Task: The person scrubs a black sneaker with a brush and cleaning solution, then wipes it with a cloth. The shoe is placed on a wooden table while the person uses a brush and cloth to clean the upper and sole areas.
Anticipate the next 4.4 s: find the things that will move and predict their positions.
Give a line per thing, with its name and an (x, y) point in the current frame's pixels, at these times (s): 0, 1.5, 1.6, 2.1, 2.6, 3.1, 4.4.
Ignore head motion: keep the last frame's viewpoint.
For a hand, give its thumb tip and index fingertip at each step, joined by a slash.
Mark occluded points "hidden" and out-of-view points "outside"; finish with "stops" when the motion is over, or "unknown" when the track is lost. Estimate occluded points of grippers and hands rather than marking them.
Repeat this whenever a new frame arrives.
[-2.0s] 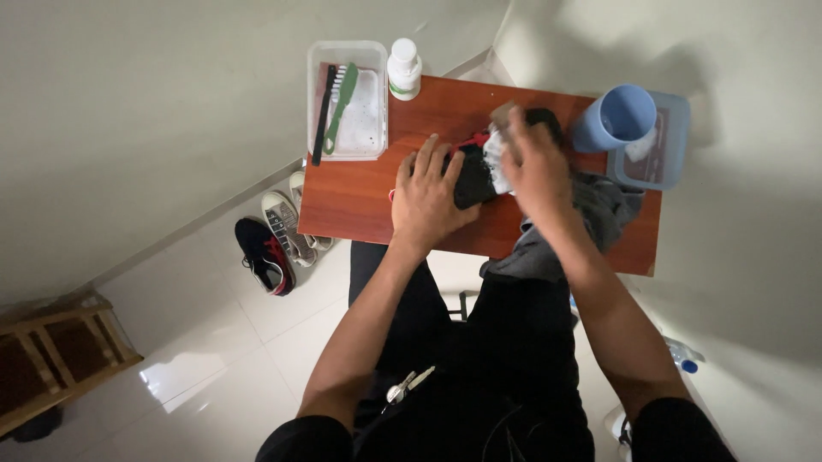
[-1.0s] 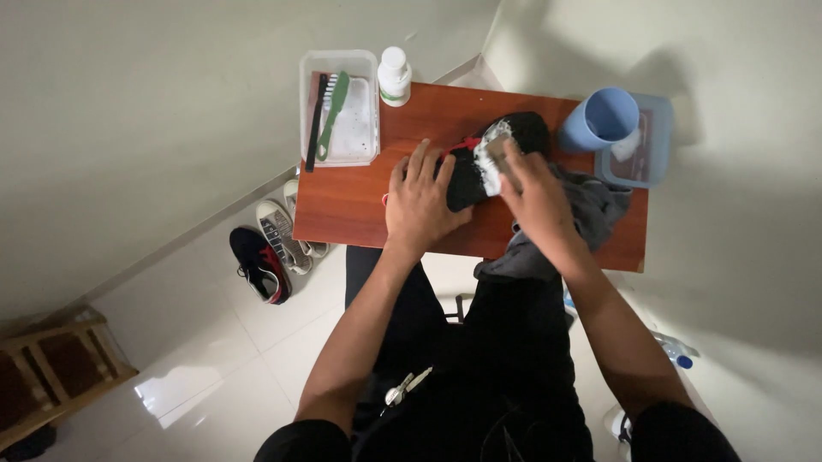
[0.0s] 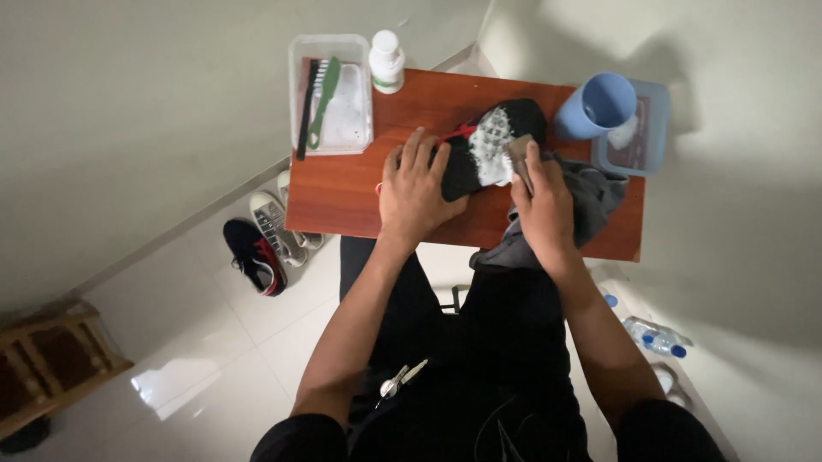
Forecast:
wooden shoe brush: (520, 159) (519, 136) (497, 147) (504, 145) (505, 155) (484, 152) (484, 176)
black sneaker with red stripes: (465, 157) (463, 161) (465, 157) (467, 162) (465, 173) (457, 175) (452, 168)
right hand: (519, 176)/(530, 141) (518, 154)/(528, 119) (492, 170)/(500, 132) (502, 162)/(514, 127) (502, 176)/(517, 138) (484, 174)/(493, 135) (484, 193)/(494, 158)

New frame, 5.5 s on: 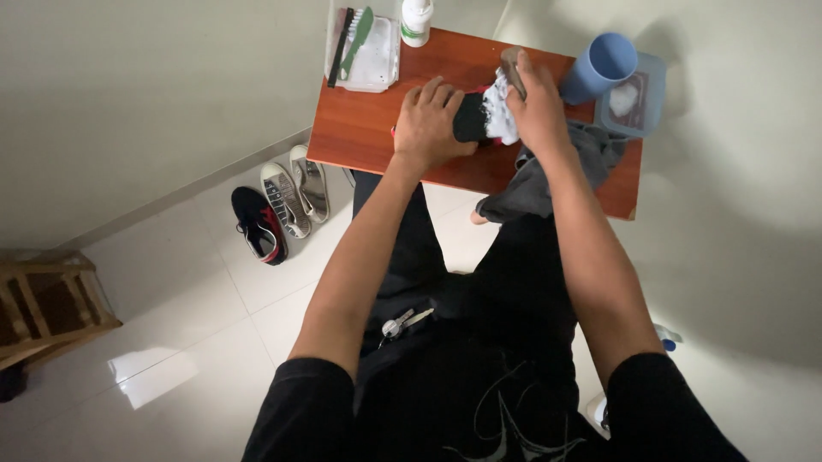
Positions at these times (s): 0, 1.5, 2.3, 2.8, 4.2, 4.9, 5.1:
wooden shoe brush: (512, 69) (507, 77) (519, 69) (523, 114) (546, 94) (513, 82) (508, 79)
right hand: (510, 87)/(524, 49) (503, 95)/(517, 60) (516, 87)/(530, 50) (522, 131)/(531, 96) (536, 103)/(546, 83) (516, 93)/(520, 68) (509, 92)/(517, 63)

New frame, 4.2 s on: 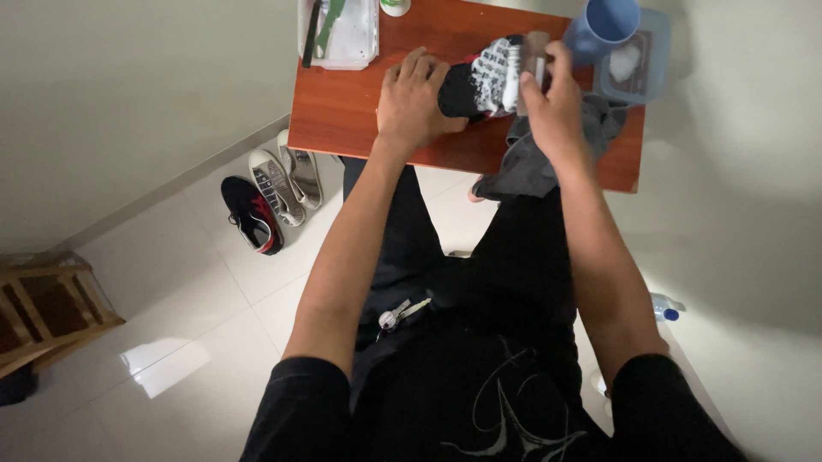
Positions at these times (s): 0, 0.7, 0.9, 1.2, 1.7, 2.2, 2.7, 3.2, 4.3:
wooden shoe brush: (536, 64) (500, 52) (494, 48) (503, 98) (502, 65) (394, 30) (371, 14) (354, 18) (367, 16)
gray cloth: (539, 157) (539, 157) (539, 157) (539, 157) (539, 157) (539, 157) (539, 157) (539, 157) (577, 119)
left hand: (462, 120)/(446, 71) (460, 120)/(448, 72) (460, 121)/(446, 70) (461, 118)/(448, 70) (448, 102)/(435, 63) (369, 49)/(359, 23) (340, 39)/(333, 12) (332, 47)/(329, 20) (518, 168)/(515, 143)
right hand: (526, 74)/(535, 51) (504, 65)/(507, 35) (496, 64)/(503, 29) (506, 113)/(512, 82) (516, 65)/(497, 48) (397, 27)/(416, 43) (367, 15)/(392, 35) (350, 48)/(369, 37) (537, 156)/(527, 148)

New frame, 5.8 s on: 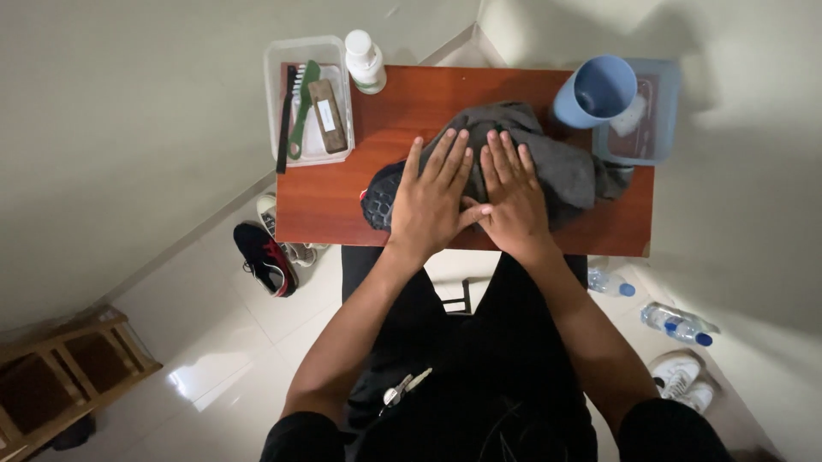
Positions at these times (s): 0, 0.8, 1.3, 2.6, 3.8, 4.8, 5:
gray cloth: (539, 160) (534, 153) (530, 161) (534, 166) (577, 194) (497, 185) (496, 181)
black sneaker with red stripes: (389, 195) (389, 195) (389, 195) (389, 195) (389, 195) (449, 171) (448, 171)
left hand: (498, 212)/(472, 148) (499, 210)/(474, 148) (491, 203)/(468, 148) (465, 196)/(456, 148) (497, 246)/(490, 212) (445, 182)/(452, 163) (452, 188)/(458, 167)
right hand: (462, 199)/(482, 147) (455, 220)/(485, 156) (452, 250)/(467, 186) (443, 225)/(470, 165) (639, 204)/(659, 195) (472, 173)/(472, 140) (477, 176)/(471, 147)

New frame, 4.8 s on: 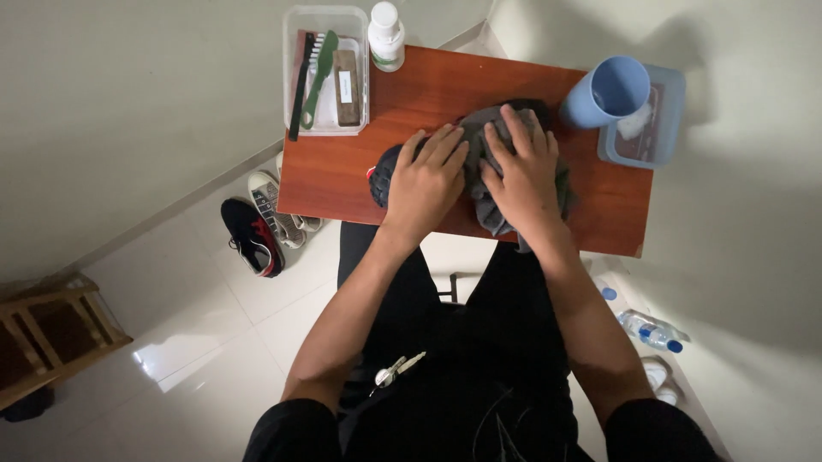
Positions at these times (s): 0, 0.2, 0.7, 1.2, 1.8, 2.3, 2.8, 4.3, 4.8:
gray cloth: (507, 173) (506, 170) (520, 191) (506, 180) (506, 180) (507, 176) (507, 179) (522, 177) (522, 176)
left hand: (458, 164)/(467, 146) (465, 172)/(473, 151) (459, 158)/(461, 134) (473, 188)/(466, 148) (466, 192)/(462, 140) stops
right hand: (484, 159)/(488, 126) (488, 163)/(485, 134) (534, 161)/(553, 147) (500, 150)/(501, 130) (494, 159)/(481, 144) (525, 155)/(522, 134) (500, 162)/(487, 145) (527, 161)/(520, 134) (514, 162)/(495, 139)

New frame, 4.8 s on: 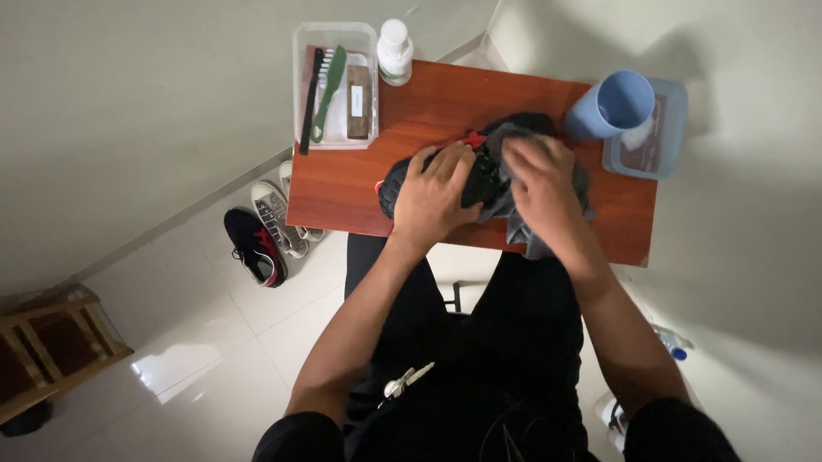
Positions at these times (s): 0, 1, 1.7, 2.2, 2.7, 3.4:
gray cloth: (529, 187) (546, 199) (536, 193) (535, 191) (567, 215) (554, 222)
left hand: (476, 206)/(472, 154) (475, 205)/(475, 157) (476, 205)/(473, 157) (474, 206)/(470, 156) (476, 207)/(484, 164) (469, 205)/(462, 187)
right hand: (521, 174)/(503, 151) (504, 182)/(500, 161) (499, 174)/(499, 151) (500, 169)/(494, 147) (593, 204)/(588, 181) (537, 194)/(551, 160)

